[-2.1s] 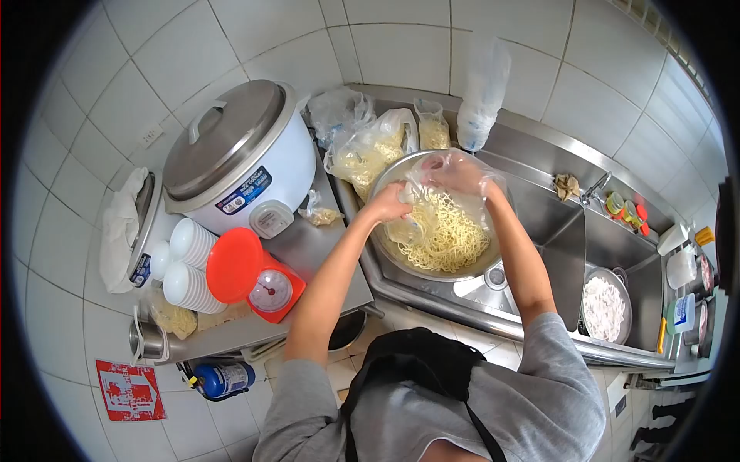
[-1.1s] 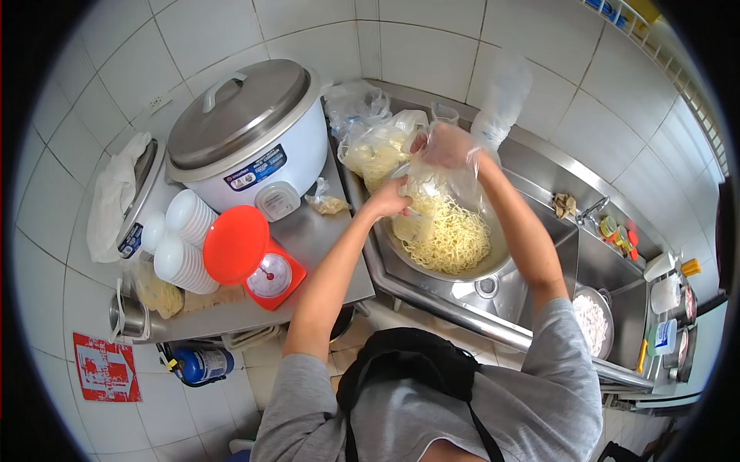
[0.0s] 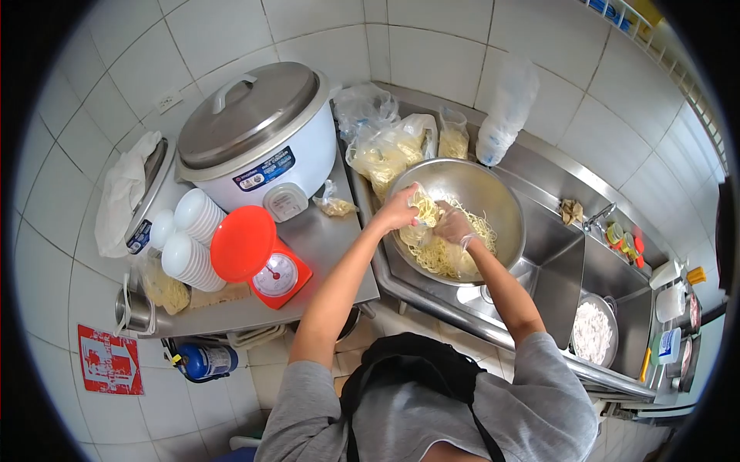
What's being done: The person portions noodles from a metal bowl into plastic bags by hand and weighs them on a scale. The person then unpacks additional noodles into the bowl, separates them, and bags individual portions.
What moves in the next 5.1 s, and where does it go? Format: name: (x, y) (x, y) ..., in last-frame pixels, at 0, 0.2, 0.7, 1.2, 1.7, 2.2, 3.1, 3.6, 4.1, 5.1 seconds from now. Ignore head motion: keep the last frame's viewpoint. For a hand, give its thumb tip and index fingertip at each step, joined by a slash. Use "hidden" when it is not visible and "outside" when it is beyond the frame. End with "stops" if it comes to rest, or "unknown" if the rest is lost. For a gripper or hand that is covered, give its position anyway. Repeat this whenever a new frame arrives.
clear plastic noodle portion bag: (419, 222) (421, 220) (419, 221) (421, 220) (408, 188) (232, 214) (215, 236) stops
handful of yellow noodles: hidden hidden hidden hidden hidden hidden hidden (448, 205) (463, 163) (176, 151)
left hand: (415, 209)/(413, 183) (411, 211)/(409, 183) (411, 209)/(415, 182) (413, 208)/(412, 182) (382, 185)/(387, 151) (219, 190)/(206, 158) (183, 231)/(173, 210) (187, 228)/(181, 205) (189, 225)/(186, 204) (195, 219)/(183, 196)
right hand: (435, 231)/(435, 209) (439, 203)/(435, 199) (438, 224)/(439, 211) (435, 166)/(433, 162) (423, 150)/(426, 152) (360, 153)/(360, 152) (385, 200)/(393, 195) (456, 183)/(458, 182) (476, 121)/(471, 118) (130, 112)/(130, 114)

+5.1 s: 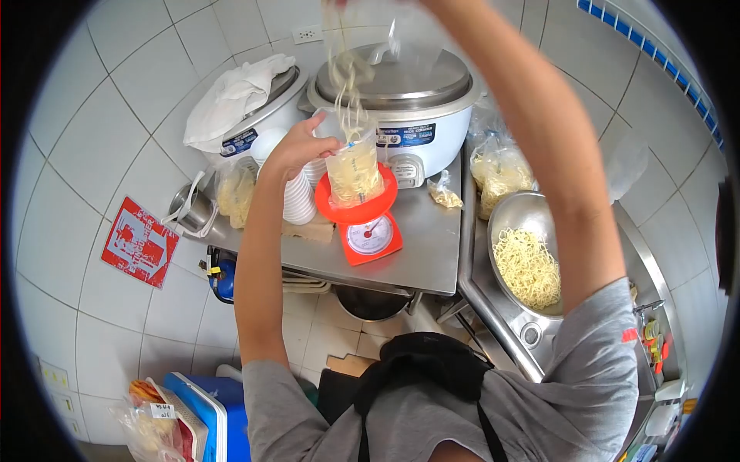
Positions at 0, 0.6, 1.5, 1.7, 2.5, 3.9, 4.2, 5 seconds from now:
clear plastic noodle portion bag: (351, 165) (352, 165) (347, 169) (349, 168) (352, 166) (348, 163) (348, 163) (231, 198)
left hand: (340, 144)/(326, 119) (339, 147)/(324, 118) (334, 134)/(320, 115) (316, 133)/(296, 111) (326, 143)/(323, 128) unknown
right hand: (318, 16)/(310, 19) (382, 160)/(380, 158) (361, 99)/(362, 89) (443, 114)/(449, 119) (369, 120)/(367, 115) unknown

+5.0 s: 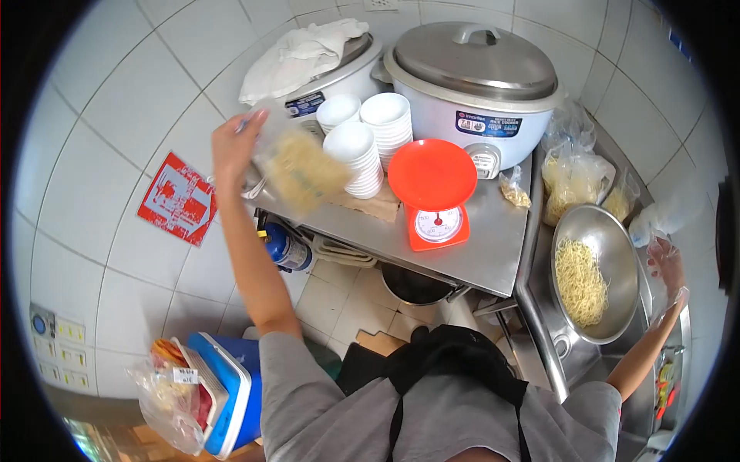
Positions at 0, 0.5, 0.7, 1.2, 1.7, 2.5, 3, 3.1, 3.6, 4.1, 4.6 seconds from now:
clear plastic noodle portion bag: (296, 165) (271, 181) (270, 184) (276, 181) (308, 184) stops
clear plastic noodle portion bag: hidden hidden hidden hidden hidden (624, 204) (498, 229) (491, 233) (544, 212) (585, 239) (585, 214)
pack of clear plastic bags: (684, 206) (684, 206) (684, 206) (684, 206) (684, 206) (659, 203) (599, 205) (618, 254) stops
left hand: (268, 115)/(264, 121) (272, 157)/(266, 155) (277, 154)/(263, 146) (270, 174)/(247, 160) (415, 169)/(410, 143) (623, 209)/(621, 205) (471, 245)/(470, 224) (480, 253)/(475, 231) (545, 261)/(558, 239) (572, 255)/(582, 246) (575, 207)/(580, 196)
right hand: (654, 249)/(653, 240) (629, 308)/(631, 304) (614, 295)/(615, 294) (660, 232)/(661, 238) (701, 202)/(704, 205) (674, 220)/(668, 220) (581, 190)/(591, 185) (555, 220)/(562, 199) (573, 251)/(568, 237) (594, 262)/(592, 253) (578, 286)/(583, 271)

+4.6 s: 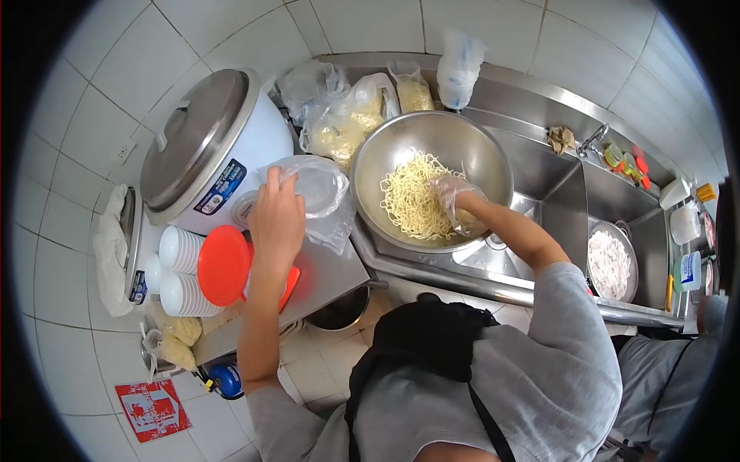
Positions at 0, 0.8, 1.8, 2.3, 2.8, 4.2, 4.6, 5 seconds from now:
clear plastic noodle portion bag: (312, 188) (354, 147) (399, 152) (421, 178) (393, 175) (405, 207) stops
left hand: (292, 198)/(292, 181) (336, 161)/(327, 128) (405, 181)/(426, 152) (416, 190)/(409, 152) (406, 153)/(380, 127) (393, 195)/(381, 165) (386, 200)/(390, 174) (390, 205)/(381, 175)
right hand: (434, 199)/(429, 182) (424, 188)/(421, 180) (438, 161)/(428, 163) (415, 170)/(419, 163) (418, 204)/(420, 183) (407, 190)/(398, 185) (417, 199)/(409, 181) (409, 153)/(412, 149)

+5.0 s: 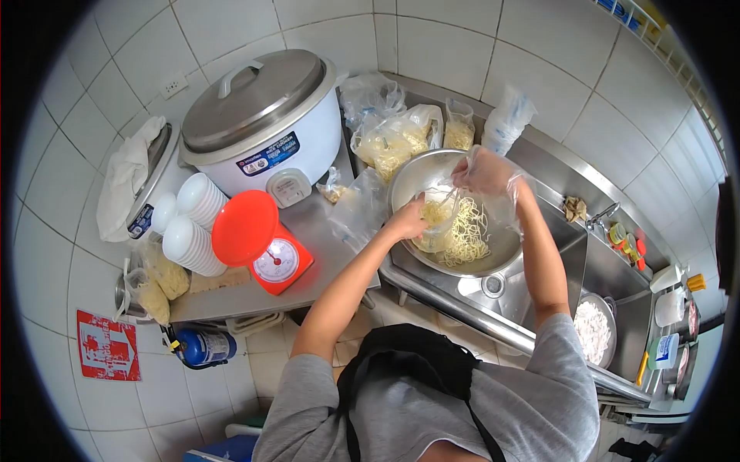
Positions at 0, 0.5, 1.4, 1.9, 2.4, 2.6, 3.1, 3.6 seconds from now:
clear plastic noodle portion bag: (434, 224) (435, 220) (435, 221) (435, 216) (375, 175) (313, 174) (218, 215) (223, 215)
left hand: (422, 222)/(420, 194) (425, 222)/(419, 193) (427, 221)/(424, 191) (424, 211)/(419, 182) (362, 167)/(349, 126) (290, 163)/(275, 122) (146, 182)/(148, 178) (182, 205)/(173, 190)
right hand: (459, 179)/(461, 177) (469, 122)/(470, 118) (495, 118)/(494, 112) (449, 169)/(450, 165) (455, 201)/(463, 201) (450, 202)/(456, 201) (452, 219)/(462, 223) (451, 229)/(458, 216)

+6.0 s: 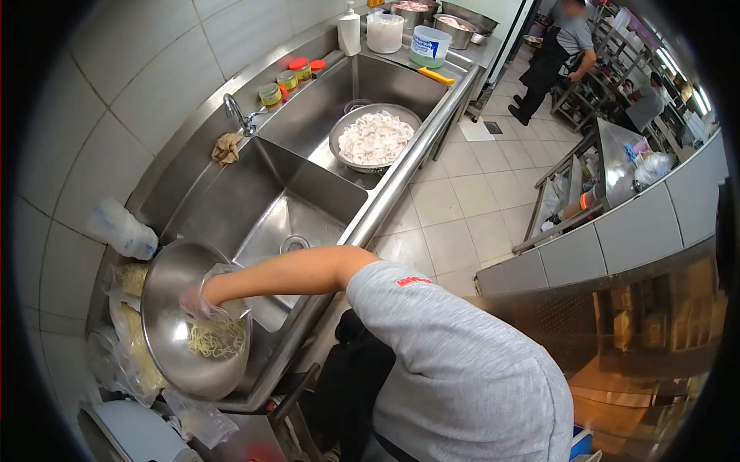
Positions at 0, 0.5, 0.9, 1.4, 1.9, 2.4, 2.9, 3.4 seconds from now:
handful of yellow noodles: hidden hidden hidden (198, 316) (196, 325) (159, 334) hidden hidden

